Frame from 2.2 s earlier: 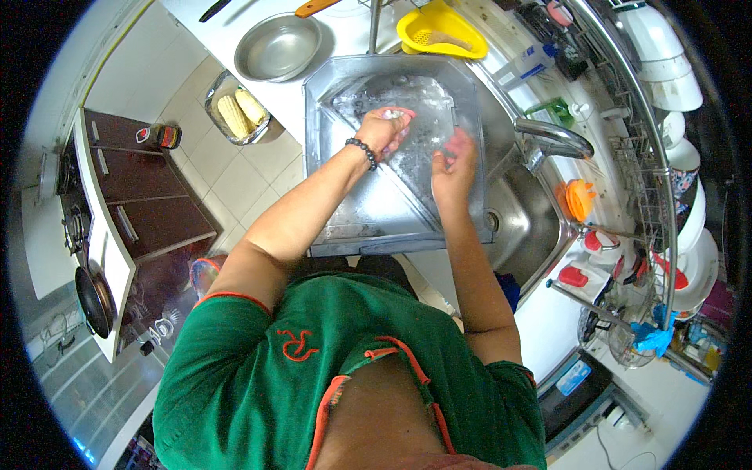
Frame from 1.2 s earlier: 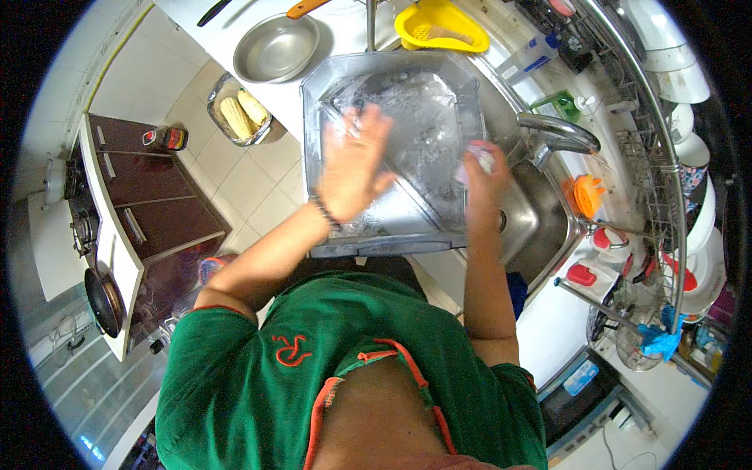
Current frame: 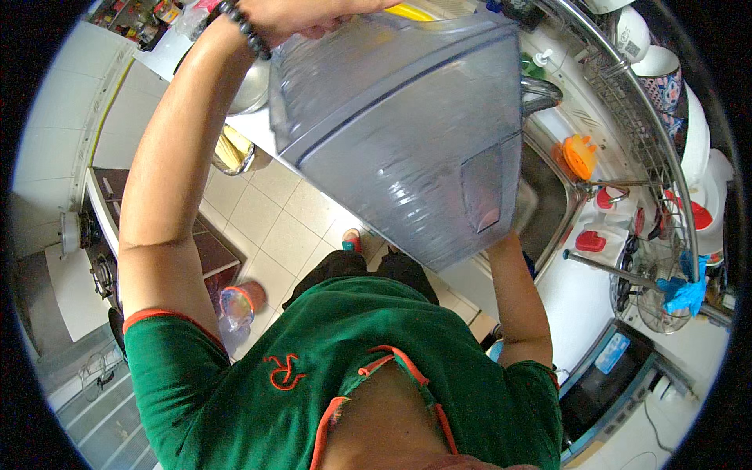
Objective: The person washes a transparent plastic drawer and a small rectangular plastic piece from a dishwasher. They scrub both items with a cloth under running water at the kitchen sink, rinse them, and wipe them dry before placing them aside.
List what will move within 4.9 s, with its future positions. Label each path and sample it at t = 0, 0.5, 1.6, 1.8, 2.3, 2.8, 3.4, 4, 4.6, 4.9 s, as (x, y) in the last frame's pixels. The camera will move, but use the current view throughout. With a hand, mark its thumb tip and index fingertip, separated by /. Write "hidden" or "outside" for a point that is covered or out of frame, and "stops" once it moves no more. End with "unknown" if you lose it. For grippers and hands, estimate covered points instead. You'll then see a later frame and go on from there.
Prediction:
transparent plastic drawer: (405, 135) (441, 121) (475, 138) (438, 150) (349, 212) (472, 285) (544, 356) (515, 316) (500, 261) (484, 243)
white and purple cloth: hidden hidden hidden hidden (489, 267) (589, 333) (607, 329) (597, 363) (578, 334) (568, 321)
left hand: outside/(373, 26) (512, 12)/outside (535, 59)/(461, 26) (447, 43)/(395, 26) (236, 154)/(250, 151) (367, 256)/(377, 242) (619, 300)/(612, 318) (518, 270)/(542, 257) (427, 232)/(448, 237) (410, 205)/(419, 214)
right hand: (462, 192)/(450, 174) (445, 193)/(436, 177) (466, 194)/(460, 175) (455, 200)/(451, 179) (466, 277)/(471, 247) (569, 335)/(586, 309) (607, 340)/(620, 331) (611, 349)/(613, 344) (543, 318)/(542, 310) (528, 307)/(536, 298)

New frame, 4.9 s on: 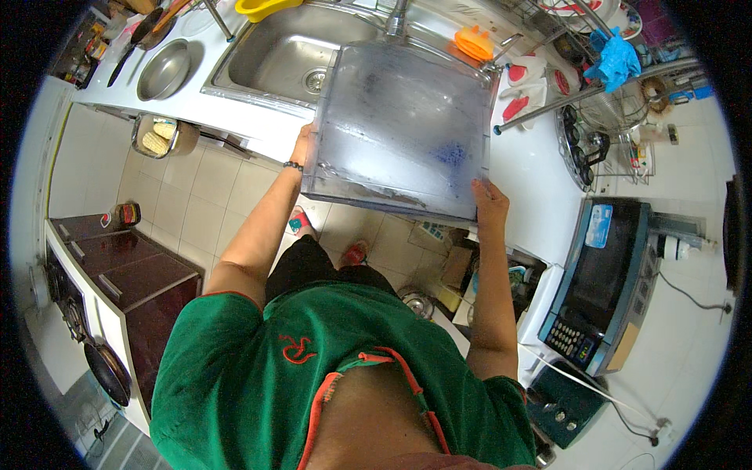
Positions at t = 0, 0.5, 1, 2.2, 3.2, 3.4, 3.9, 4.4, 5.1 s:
transparent plastic drawer: (401, 133) (382, 127) (383, 138) (400, 125) (403, 127) (395, 128) stops
white and purple cloth: (521, 171) (497, 165) (431, 102) (358, 151) (358, 119) (450, 124) (468, 94) (455, 77) (426, 69)
left hand: (317, 120)/(330, 130) (290, 102)/(291, 105) (413, 104)/(405, 70) (323, 117)/(313, 95) (328, 122)/(320, 96) (332, 128)/(322, 101) stops
right hand: (474, 182)/(482, 177) (484, 167)/(494, 158) (449, 97)/(441, 70) (336, 164)/(343, 136) (330, 137)/(338, 108) (435, 117)/(450, 97) (459, 83)/(471, 89) (438, 65)/(443, 72) (402, 57)/(410, 51)

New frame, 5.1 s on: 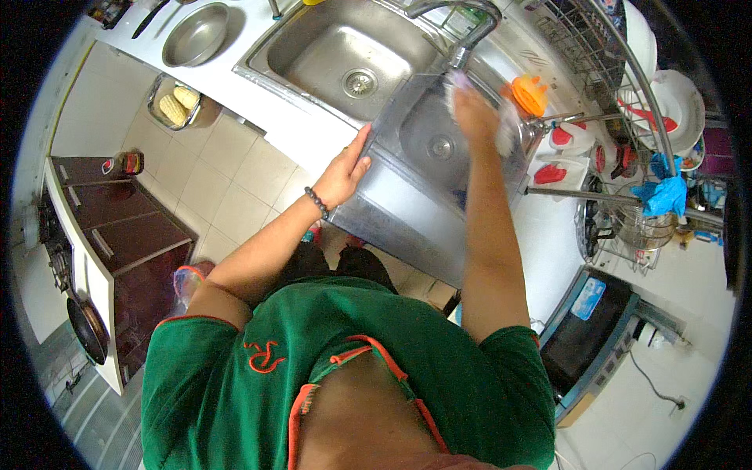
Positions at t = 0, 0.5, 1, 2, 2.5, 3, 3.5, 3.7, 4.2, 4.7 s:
transparent plastic drawer: (429, 174) (436, 173) (435, 180) (429, 182) (431, 178) (432, 179) (437, 183) stops
white and purple cloth: (479, 114) (445, 123) (381, 186) (444, 156) (425, 117) (448, 101) (496, 134) (512, 148) (540, 173) (454, 238)
left hand: (368, 160)/(367, 126) (369, 152)/(367, 124) (363, 145)/(374, 134) (364, 147)/(369, 132) (359, 150)/(366, 137) (362, 151)/(367, 127) (365, 158)/(371, 133) stops
right hand: (460, 94)/(468, 88) (421, 126)/(437, 103) (363, 234)/(346, 215) (470, 124)/(462, 119) (404, 147)/(403, 117) (437, 108)/(442, 95) (498, 139)/(498, 132) (503, 149)/(505, 142) (537, 156)/(533, 156) (452, 258)/(449, 240)

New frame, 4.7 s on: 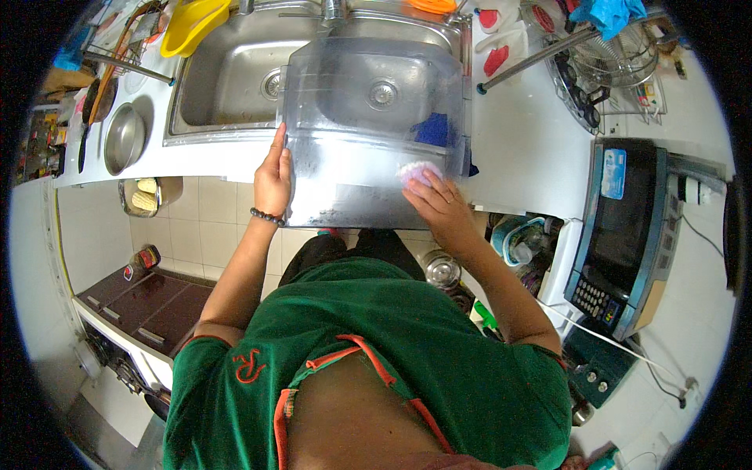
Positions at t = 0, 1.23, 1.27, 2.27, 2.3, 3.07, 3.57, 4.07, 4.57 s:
transparent plastic drawer: (376, 133) (372, 129) (372, 127) (361, 130) (359, 125) (333, 141) (321, 153) (324, 135) (331, 129)
white and purple cloth: (419, 176) (360, 215) (383, 210) (499, 135) (506, 131) (463, 151) (439, 162) (467, 194) (348, 93)
left hand: (287, 151)/(281, 127) (293, 144)/(286, 125) (293, 144)/(286, 125) (257, 106)/(272, 99) (245, 105)/(263, 94) (193, 167)/(205, 127) (212, 210)/(231, 188) (257, 200)/(247, 181) (264, 149)/(243, 115)
right hand: (429, 197)/(414, 180) (383, 221)/(367, 213) (402, 218)/(387, 209) (502, 109)/(496, 105) (511, 108)/(503, 103) (512, 149)/(489, 135) (462, 202)/(446, 180) (470, 177)/(471, 174) (356, 81)/(360, 64)

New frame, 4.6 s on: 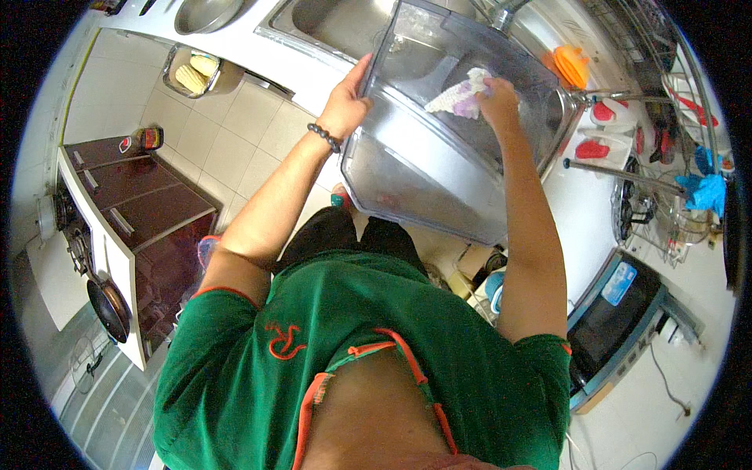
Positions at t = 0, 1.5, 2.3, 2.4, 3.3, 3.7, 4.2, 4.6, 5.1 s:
transparent plastic drawer: (449, 123) (445, 129) (450, 129) (452, 133) (440, 134) (440, 136) (440, 139) (441, 130) (432, 139)
white and purple cloth: (463, 96) (464, 77) (392, 160) (430, 173) (509, 162) (547, 120) (555, 111) (562, 106) (502, 45)
left hand: (373, 101)/(371, 55) (374, 104)/(363, 66) (365, 108)/(360, 67) (365, 107)/(364, 65) (366, 110)/(368, 66) stops
right hand: (477, 92)/(487, 80) (457, 91)/(461, 73) (403, 179)/(386, 177) (430, 177)/(426, 171) (526, 178)/(519, 174) (563, 126)/(554, 118) (566, 114)/(560, 105) (573, 102)/(565, 93) (485, 19)/(479, 37)

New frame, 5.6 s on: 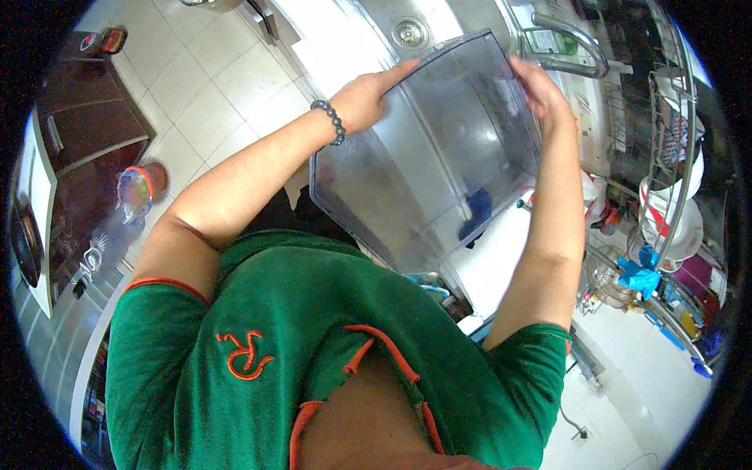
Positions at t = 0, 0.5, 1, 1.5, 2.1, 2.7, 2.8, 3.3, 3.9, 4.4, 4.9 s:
white and purple cloth: (519, 92) (517, 95) (526, 116) (506, 73) (507, 73) (508, 72) (508, 72) (492, 53) (455, 82) (466, 72) (472, 71)
right hand: (510, 58)/(499, 65) (509, 60)/(498, 65) (503, 93)/(497, 97) (491, 58)/(478, 53) (504, 82)/(498, 82) (498, 68)/(494, 81) (492, 36)/(480, 47) (501, 53)/(502, 48) (462, 74)/(456, 65) (467, 65)/(465, 57) (475, 72)/(479, 63)

